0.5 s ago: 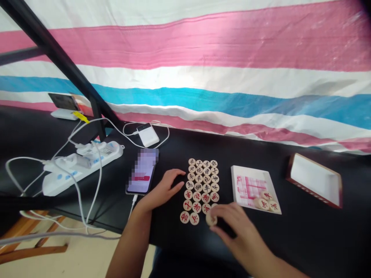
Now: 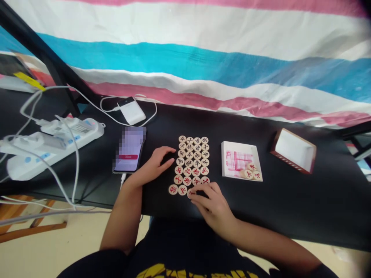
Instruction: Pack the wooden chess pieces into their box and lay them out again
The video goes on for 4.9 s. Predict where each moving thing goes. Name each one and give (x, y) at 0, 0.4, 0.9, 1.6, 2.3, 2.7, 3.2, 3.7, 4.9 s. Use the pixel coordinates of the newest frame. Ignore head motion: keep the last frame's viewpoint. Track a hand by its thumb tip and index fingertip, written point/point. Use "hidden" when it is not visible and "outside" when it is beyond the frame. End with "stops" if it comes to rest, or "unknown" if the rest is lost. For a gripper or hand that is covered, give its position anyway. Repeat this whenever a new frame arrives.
round wooden chess piece with red character: (249, 174) (249, 174) (249, 174) (255, 172) (206, 192) (204, 190) hidden hidden hidden
left hand: (173, 159)/(176, 151) (174, 160)/(177, 152) (174, 160)/(177, 152) (174, 160)/(177, 151) (174, 160)/(177, 152) (174, 160)/(177, 152) (183, 198)/(189, 172) (183, 194)/(189, 170) (190, 171)/(194, 153)
right hand: (196, 200)/(187, 197) (187, 196)/(175, 192) (199, 199)/(191, 194) (245, 171)/(246, 167) (211, 197)/(204, 192) (208, 196)/(202, 193) (194, 190)/(194, 168) (194, 186)/(195, 165) (192, 170)/(193, 153)

